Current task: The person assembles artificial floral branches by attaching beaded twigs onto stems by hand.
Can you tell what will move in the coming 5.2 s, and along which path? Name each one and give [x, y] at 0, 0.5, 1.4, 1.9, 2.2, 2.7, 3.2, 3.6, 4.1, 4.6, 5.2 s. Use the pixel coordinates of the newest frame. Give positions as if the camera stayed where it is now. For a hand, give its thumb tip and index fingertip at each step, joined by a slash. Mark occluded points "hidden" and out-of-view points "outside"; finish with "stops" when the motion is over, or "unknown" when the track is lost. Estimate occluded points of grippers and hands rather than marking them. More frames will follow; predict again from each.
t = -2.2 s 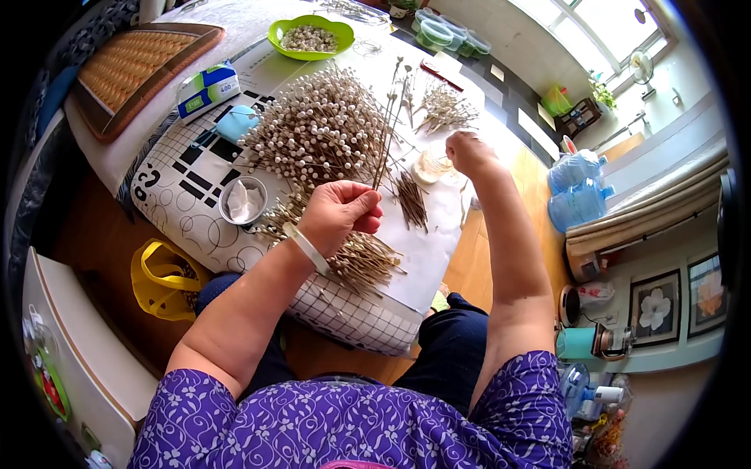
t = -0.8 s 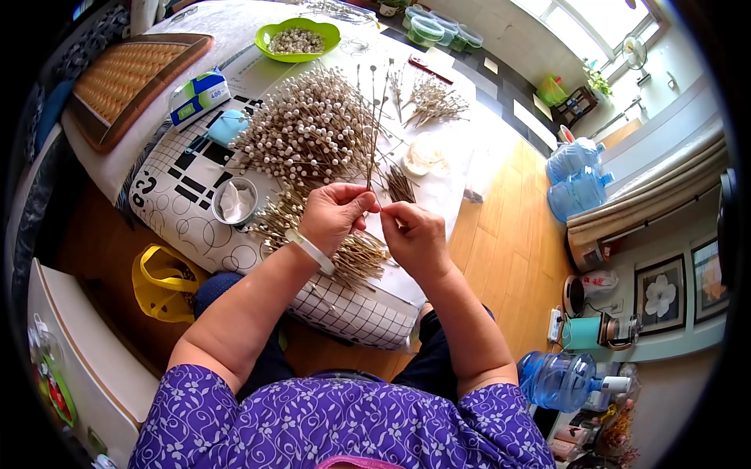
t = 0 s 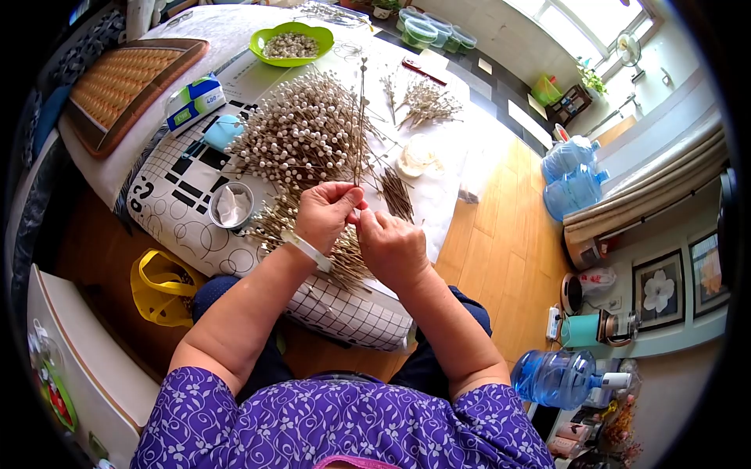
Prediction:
thin brown branch with white beads: [360, 131] [408, 155] [423, 167] [420, 167] [419, 166] [405, 166] [400, 160] [402, 154] [376, 136] [381, 144] [413, 164]
left hand: [360, 189]/[363, 193] [379, 210]/[386, 218] [383, 216]/[387, 228] [377, 209]/[383, 223] [380, 218]/[385, 219] [375, 215]/[380, 225] [376, 210]/[383, 220] [376, 210]/[384, 215] [359, 189]/[369, 197] [360, 195]/[369, 203] [375, 213]/[379, 221]
right hand: [365, 222]/[372, 224] [391, 198]/[385, 194] [393, 206]/[393, 204] [389, 200]/[391, 207] [387, 200]/[387, 207] [381, 204]/[381, 204] [382, 223]/[400, 177] [366, 237]/[388, 179] [383, 225]/[387, 195] [385, 211]/[384, 213] [388, 203]/[383, 208]

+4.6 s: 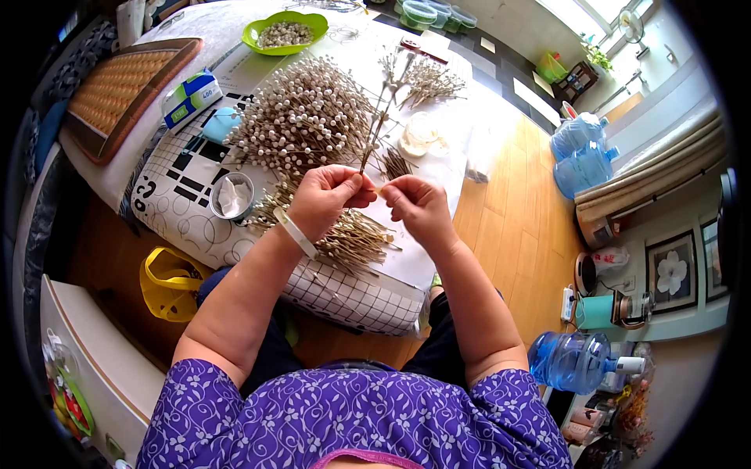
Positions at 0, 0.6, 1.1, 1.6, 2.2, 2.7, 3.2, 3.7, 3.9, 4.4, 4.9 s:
thin brown branch with white beads: [378, 122] [413, 140] [411, 140] [417, 141] [424, 145] [404, 147] [415, 143] [406, 147] [410, 148] [432, 155] [423, 150]
left hand: [359, 175]/[369, 183] [376, 193]/[380, 202] [372, 190]/[374, 197] [373, 186]/[375, 179] [370, 184]/[374, 178] [374, 193]/[376, 196] [369, 193]/[368, 192] [377, 198]/[378, 203] [374, 197]/[380, 206] [374, 197]/[372, 198] [373, 194]/[366, 198]

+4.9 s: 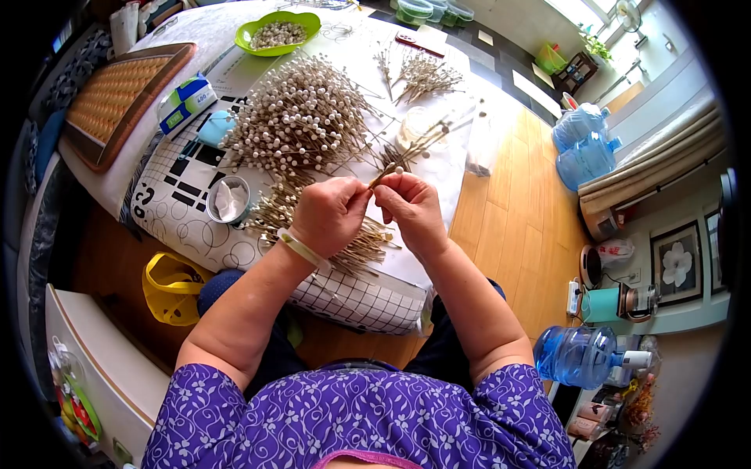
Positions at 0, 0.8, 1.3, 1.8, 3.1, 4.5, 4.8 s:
thin brown branch with white beads: [418, 147] [399, 144] [402, 137] [414, 142] [388, 136] [375, 138] [363, 135]
left hand: [367, 193]/[360, 198] [371, 195]/[376, 204] [375, 194]/[372, 202] [379, 197]/[370, 203] [386, 203]/[381, 208] [372, 191]/[372, 191] [371, 182]/[375, 185]
right hand: [381, 186]/[380, 189] [379, 187]/[379, 193] [382, 189]/[379, 193] [380, 190]/[380, 193] [386, 190]/[384, 191] [371, 205]/[375, 207] [374, 206]/[377, 208]

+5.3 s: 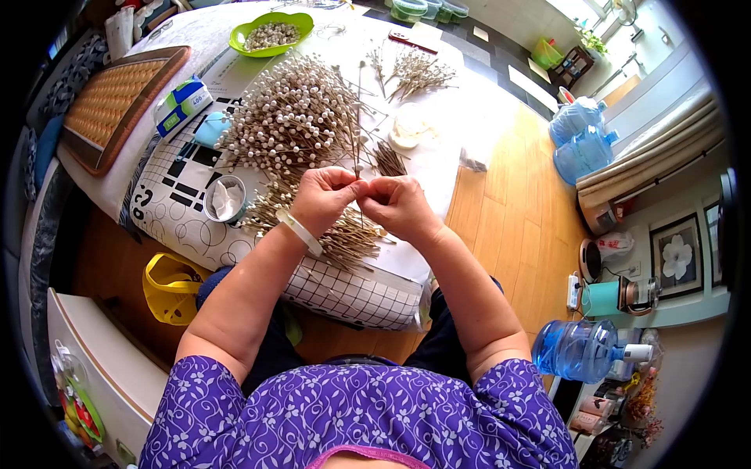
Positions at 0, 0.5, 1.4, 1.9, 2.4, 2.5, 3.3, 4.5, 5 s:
thin brown branch with white beads: [358, 135] [351, 135] [393, 137] [384, 125] [372, 136] [367, 135] [443, 180] [420, 161] [474, 266]
left hand: [363, 188]/[365, 186] [359, 181]/[364, 184] [370, 196]/[376, 200] [365, 194]/[370, 198] [350, 202]/[353, 203] [349, 199]/[352, 201] [391, 254]/[395, 253] [381, 239]/[387, 238] [407, 314]/[411, 309]
right hand: [363, 202]/[364, 202] [364, 195]/[365, 196] [373, 176]/[372, 185] [370, 170]/[366, 180] [396, 175]/[403, 171] [397, 172]/[403, 172] [379, 122]/[377, 124] [378, 101]/[375, 97] [373, 121]/[371, 124]

